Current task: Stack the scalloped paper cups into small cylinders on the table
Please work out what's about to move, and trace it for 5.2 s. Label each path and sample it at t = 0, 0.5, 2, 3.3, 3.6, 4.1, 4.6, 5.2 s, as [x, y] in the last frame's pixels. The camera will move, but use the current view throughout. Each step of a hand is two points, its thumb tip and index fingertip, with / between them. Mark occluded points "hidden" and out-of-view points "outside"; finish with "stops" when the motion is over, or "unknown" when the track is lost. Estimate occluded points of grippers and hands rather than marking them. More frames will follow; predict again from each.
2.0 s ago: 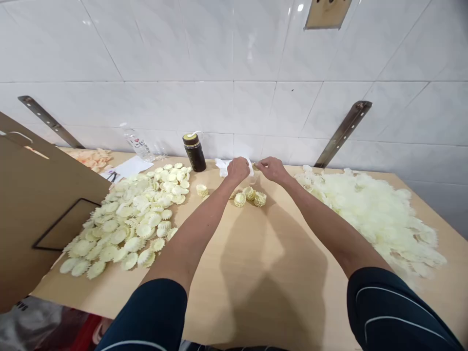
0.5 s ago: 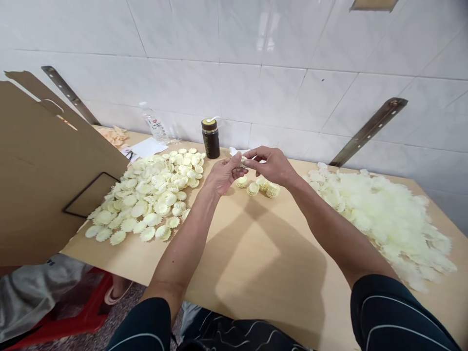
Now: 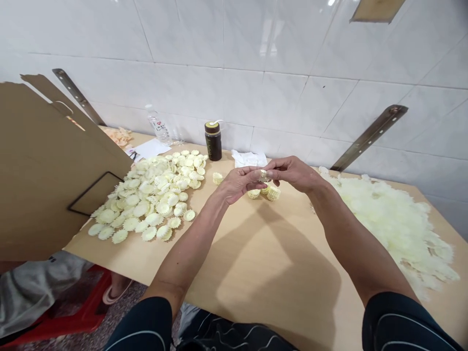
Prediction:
pale yellow scalloped paper cup: [263, 176] [279, 195] [287, 221] stops
pale yellow scalloped paper cup: [265, 175] [275, 185] hidden hidden [268, 172] [270, 168] [269, 170] hidden
left hand: [265, 171]/[266, 172] [279, 197]/[280, 183] [293, 211]/[287, 223] stops
right hand: [265, 175]/[263, 177] [280, 182]/[283, 189] [275, 170]/[266, 172] [269, 178]/[269, 173] [269, 176]/[271, 174] [271, 172]/[272, 168] [270, 171]/[273, 174] [266, 175]/[269, 171]

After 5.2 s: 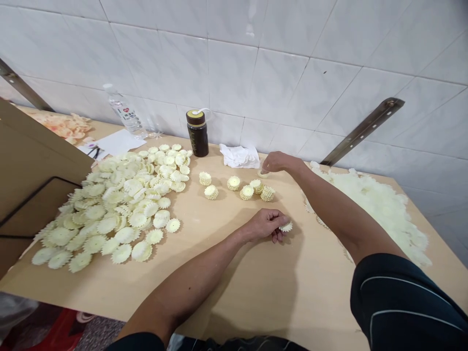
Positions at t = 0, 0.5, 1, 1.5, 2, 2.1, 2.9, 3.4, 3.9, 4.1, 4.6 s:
pale yellow scalloped paper cup: [286, 227] [285, 227] [285, 226] [285, 229] [284, 225] [284, 221] [293, 173] [266, 160] [262, 174] stops
pale yellow scalloped paper cup: hidden hidden [265, 161] [208, 188] [206, 191] [206, 191] hidden hidden hidden hidden hidden
left hand: [294, 219]/[284, 229] [294, 218]/[284, 229] [293, 218]/[286, 227] [292, 220]/[287, 232] [292, 218]/[288, 220] [292, 216]/[287, 216] [288, 210]/[286, 218] [292, 224]/[287, 229] stops
right hand: [259, 172]/[262, 168] [265, 173]/[264, 176] [272, 158]/[271, 163] [215, 186]/[213, 192] [239, 172]/[234, 171] [261, 178]/[254, 175] [297, 173]/[294, 173] [269, 161]/[268, 163] [276, 168]/[269, 166] [274, 176]/[265, 168] [264, 185]/[264, 175]

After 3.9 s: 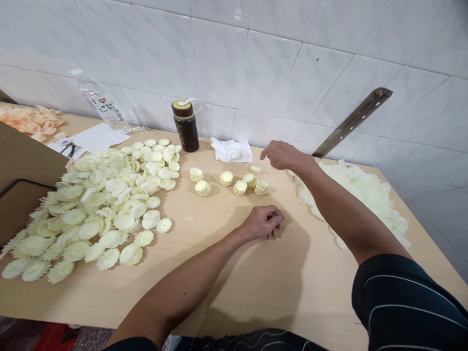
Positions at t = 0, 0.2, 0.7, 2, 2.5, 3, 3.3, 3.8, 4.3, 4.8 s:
pale yellow scalloped paper cup: [255, 169] [255, 169] [255, 169] [256, 166] [259, 168] [264, 166] [266, 164] [267, 162] [269, 161] [280, 149]
left hand: [285, 219]/[281, 223] [285, 218]/[281, 223] [284, 219]/[282, 223] [282, 220]/[282, 224] [281, 220]/[282, 223] [284, 220]/[282, 223] [282, 213]/[281, 217] [262, 163]/[265, 162] [261, 164]/[261, 165] [256, 165]/[261, 157]
right hand: [270, 162]/[262, 160] [268, 170]/[258, 162] [258, 179]/[257, 169] [252, 171]/[256, 167] [257, 172]/[262, 170] [258, 173]/[267, 170] [263, 169]/[267, 163] [260, 172]/[264, 165] [267, 161]/[274, 169] [283, 146]/[279, 147]

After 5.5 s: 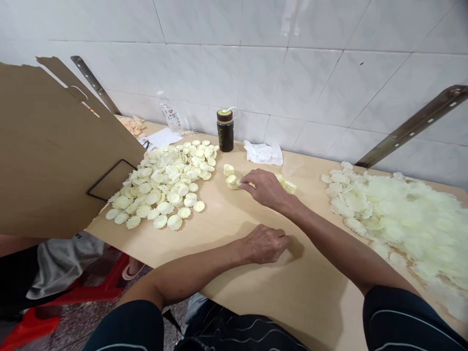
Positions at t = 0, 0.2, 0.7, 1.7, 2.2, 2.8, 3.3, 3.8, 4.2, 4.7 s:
pale yellow scalloped paper cup: [240, 184] [241, 183] [241, 196] stops
nested scalloped paper cups: hidden hidden hidden [198, 209] [198, 209] [206, 210] [254, 206] [283, 215] [284, 217] [280, 214]
pale yellow scalloped paper cup: hidden hidden hidden hidden hidden hidden hidden [286, 225] [308, 174] [289, 161]
left hand: [282, 245]/[283, 245] [284, 242]/[286, 242] [282, 242]/[286, 243] [285, 240]/[289, 236] unknown
right hand: [241, 184]/[240, 186] [242, 184]/[243, 187] [245, 196]/[240, 188] [251, 208]/[248, 207] [197, 214]/[184, 209] [216, 207]/[209, 208] [262, 207]/[260, 201] [292, 223]/[289, 222] [313, 176]/[316, 176] [293, 153]/[293, 153]

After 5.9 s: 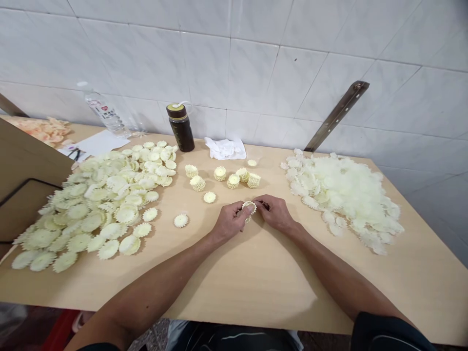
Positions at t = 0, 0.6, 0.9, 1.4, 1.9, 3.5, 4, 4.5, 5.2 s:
nested scalloped paper cups: [249, 210] [247, 207] [247, 206] [249, 209] [250, 209] [249, 209] [249, 208] [245, 204] [238, 224]
pale yellow scalloped paper cup: [252, 163] [252, 163] [252, 163] [252, 163] [252, 163] [254, 160] [262, 165] [272, 172] [250, 205]
small clear plastic cup: [252, 167] [252, 167] [252, 167] [252, 167] [252, 167] [252, 162] [260, 167] [271, 173] [250, 203]
left hand: [253, 206]/[246, 219] [250, 203]/[249, 216] [250, 202]/[248, 216] [253, 205]/[249, 219] [254, 206]/[245, 221] [254, 207]/[243, 221] [254, 206]/[243, 220] [250, 201]/[245, 214] [244, 192]/[256, 208]
right hand: [256, 202]/[252, 204] [256, 199]/[253, 202] [256, 199]/[254, 202] [260, 164]/[257, 150] [253, 167]/[251, 164] [250, 168]/[254, 161] [252, 166]/[253, 163] [273, 167]/[274, 173] [260, 208]/[259, 205]

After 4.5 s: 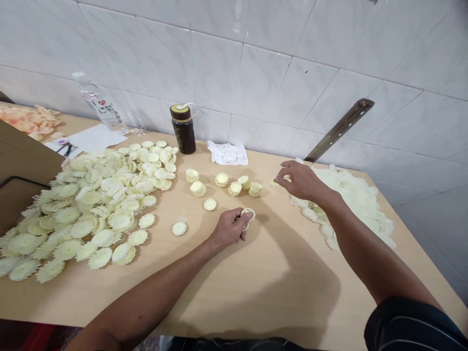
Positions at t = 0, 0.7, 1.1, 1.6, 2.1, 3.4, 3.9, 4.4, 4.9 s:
nested scalloped paper cups: [248, 215] [239, 236] [241, 237] [240, 235] [240, 235] [239, 240] stops
pale yellow scalloped paper cup: [275, 182] [254, 217] [249, 225] [254, 220] [261, 215] [248, 230] [248, 236] [266, 223] [254, 226]
small clear plastic cup: [276, 185] [254, 215] [251, 221] [248, 223] [248, 222] [246, 220] [249, 220] [252, 226] [254, 225]
left hand: [253, 213]/[246, 224] [247, 203]/[258, 219] [249, 205]/[257, 222] [245, 202]/[255, 224] [242, 201]/[255, 222] [237, 202]/[255, 226] [239, 203]/[258, 226] [248, 205]/[264, 229] [249, 205]/[262, 233]
right hand: [277, 178]/[277, 183] [264, 222]/[262, 218] [256, 230]/[251, 222] [259, 229]/[260, 227] [266, 214]/[267, 218] [255, 219]/[249, 221] [255, 245]/[252, 247] [273, 225]/[270, 227] [291, 232]/[274, 226]

